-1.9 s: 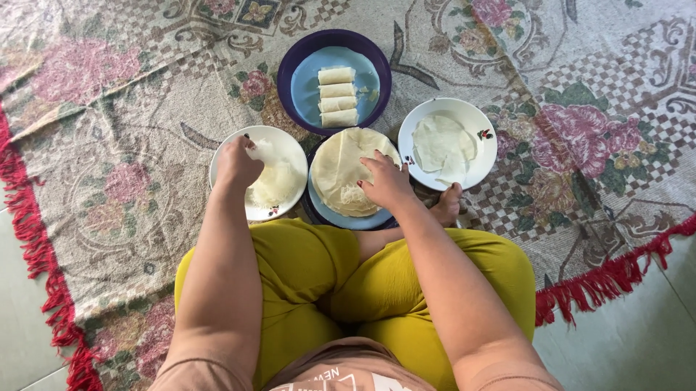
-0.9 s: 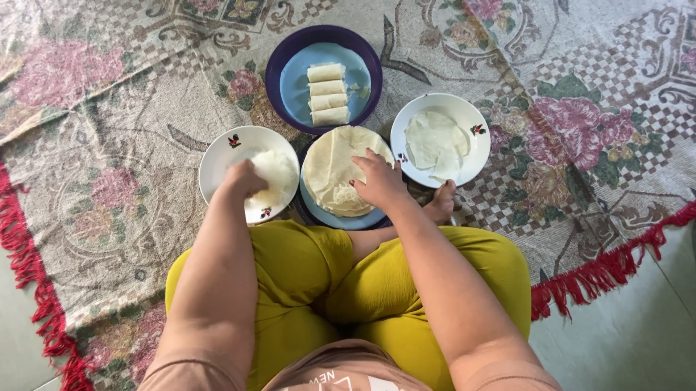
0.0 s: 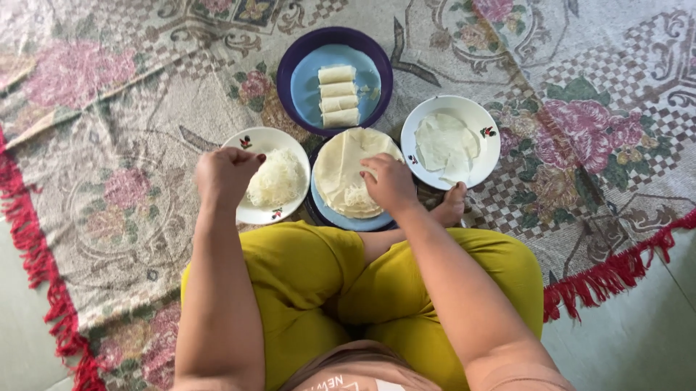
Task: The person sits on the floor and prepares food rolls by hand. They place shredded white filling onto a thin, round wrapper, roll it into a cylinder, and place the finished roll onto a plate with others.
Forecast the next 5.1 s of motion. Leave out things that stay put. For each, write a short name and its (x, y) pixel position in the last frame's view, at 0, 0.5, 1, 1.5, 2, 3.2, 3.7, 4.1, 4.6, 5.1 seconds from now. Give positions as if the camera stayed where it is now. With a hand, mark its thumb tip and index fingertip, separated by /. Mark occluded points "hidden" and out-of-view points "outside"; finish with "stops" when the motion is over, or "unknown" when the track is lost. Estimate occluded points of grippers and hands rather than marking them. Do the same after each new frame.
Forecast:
left hand: (260, 164)/(256, 162) (220, 132)/(226, 136) (228, 128)/(233, 132) (241, 168)/(255, 136) (255, 167)/(266, 146) (262, 175)/(271, 162) (269, 177)/(277, 164) (336, 142)/(324, 132) (356, 123)/(337, 133) (352, 130)/(334, 128)
right hand: (364, 172)/(360, 163) (281, 194)/(284, 194) (275, 185)/(278, 188) (252, 163)/(248, 162) (361, 185)/(360, 186) (417, 182)/(420, 177) (415, 175)/(415, 174) (415, 170)/(414, 166) stops

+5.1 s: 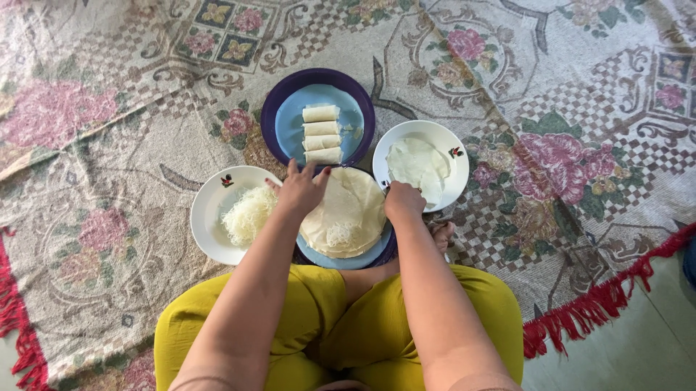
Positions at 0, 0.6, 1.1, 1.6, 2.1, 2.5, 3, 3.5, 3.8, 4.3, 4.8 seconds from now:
left hand: (334, 165)/(316, 162) (266, 216)/(257, 212) (245, 202)/(250, 203) (241, 196)/(245, 190) (312, 221)/(321, 217) (329, 228)/(333, 227) (337, 238)/(337, 234) (349, 234)/(355, 230) (322, 214)/(327, 207) (291, 201)/(293, 192) (289, 196)/(291, 195)
right hand: (396, 201)/(393, 195) (375, 196)/(381, 177) (369, 196)/(375, 176) (367, 194)/(371, 174) (368, 199)/(364, 181) (357, 237)/(351, 230) (370, 232)/(362, 222) (359, 230)/(356, 233) (361, 228)/(359, 229) (358, 229)/(358, 219) (356, 223)/(356, 216)

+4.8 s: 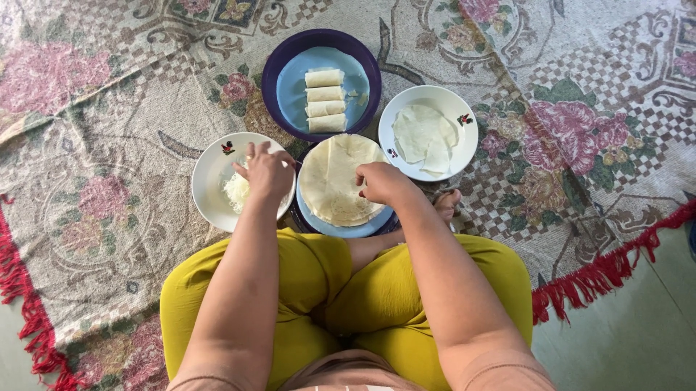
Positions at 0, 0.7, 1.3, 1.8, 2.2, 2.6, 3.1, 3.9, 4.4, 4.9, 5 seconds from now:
left hand: (293, 166)/(294, 165) (345, 204)/(343, 202) (323, 214)/(328, 210) (307, 180)/(305, 180) (313, 183)/(309, 188) (312, 183)/(308, 188) (313, 184)/(309, 189) (312, 186)/(305, 190) (308, 184)/(305, 188) (268, 171)/(268, 163) (254, 174)/(253, 170)
right hand: (361, 192)/(361, 186) (368, 193)/(365, 189) (382, 222)/(374, 207) (359, 216)/(357, 191) (370, 205)/(359, 176) (369, 196)/(365, 177) (358, 201)/(349, 191) (342, 218)/(337, 196) (349, 215)/(343, 186) (345, 200)/(344, 177) (345, 198)/(344, 178)

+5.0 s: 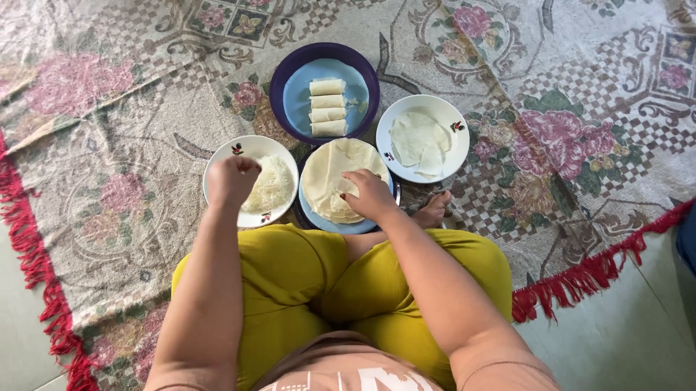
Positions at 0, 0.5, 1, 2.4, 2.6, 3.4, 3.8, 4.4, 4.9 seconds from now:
left hand: (258, 170)/(258, 166) (270, 178)/(270, 174) (246, 162)/(243, 157) (273, 174)/(276, 170) (262, 182)/(264, 178) (264, 170)/(262, 166) (256, 173)/(254, 171) (241, 156)/(240, 153) (255, 159)/(254, 160)
right hand: (342, 194)/(342, 176) (347, 193)/(346, 177) (345, 191)/(344, 176) (354, 189)/(348, 184) (353, 190)/(349, 183) (350, 189)/(347, 182) (349, 188)/(345, 182) (337, 194)/(333, 189) (279, 180)/(280, 170)

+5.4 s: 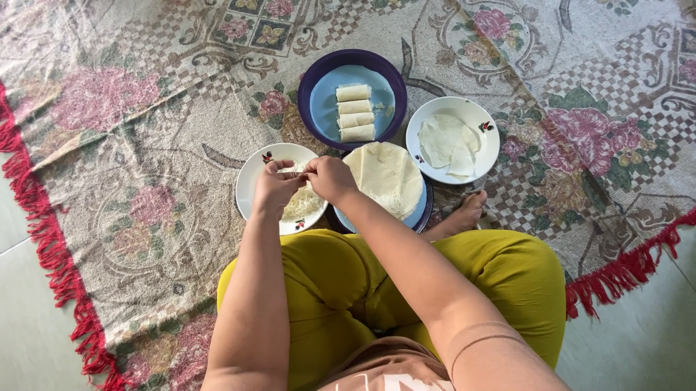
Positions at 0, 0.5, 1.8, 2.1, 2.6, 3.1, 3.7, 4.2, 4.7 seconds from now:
small portion of shredded white filling: (391, 204) (391, 204) (391, 204) (391, 204) (385, 201) (384, 197) (371, 198) (369, 198) (366, 199)
left hand: (307, 176)/(289, 165) (297, 186)/(292, 171) (283, 177)/(278, 178) (287, 175)/(285, 177) (337, 194)/(331, 187) (340, 192)/(331, 188) (338, 193)/(330, 191) (339, 193)/(333, 193) (337, 192)/(329, 189)
right hand: (306, 174)/(305, 176) (298, 164)/(297, 166) (388, 195)/(389, 199) (391, 195)/(387, 195) (381, 191)/(383, 197) (381, 185)/(378, 178) (367, 203)/(366, 192) (372, 189)/(367, 186) (374, 194)/(368, 195)

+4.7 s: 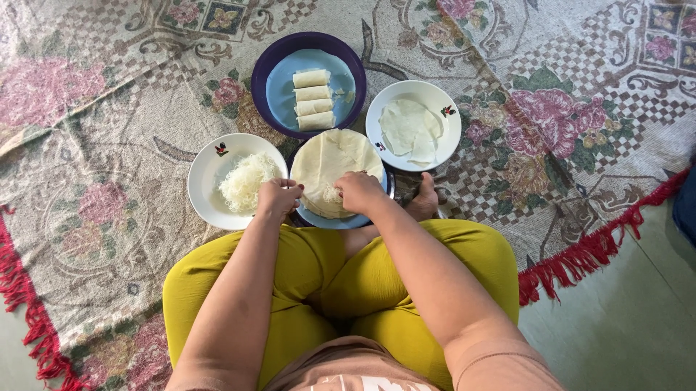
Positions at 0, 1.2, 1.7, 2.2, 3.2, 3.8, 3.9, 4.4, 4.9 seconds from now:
left hand: (301, 189)/(294, 187) (299, 184)/(288, 183) (309, 191)/(304, 195) (330, 195)/(327, 190) (332, 201)/(337, 186) (338, 201)/(338, 186) stops
right hand: (339, 191)/(334, 191) (338, 194)/(336, 195) (337, 196)/(334, 195) (346, 169)/(339, 166) (342, 173)/(336, 162) (344, 173)/(321, 164) (343, 173)/(320, 163) (327, 155)/(334, 141) (327, 156)/(336, 158)

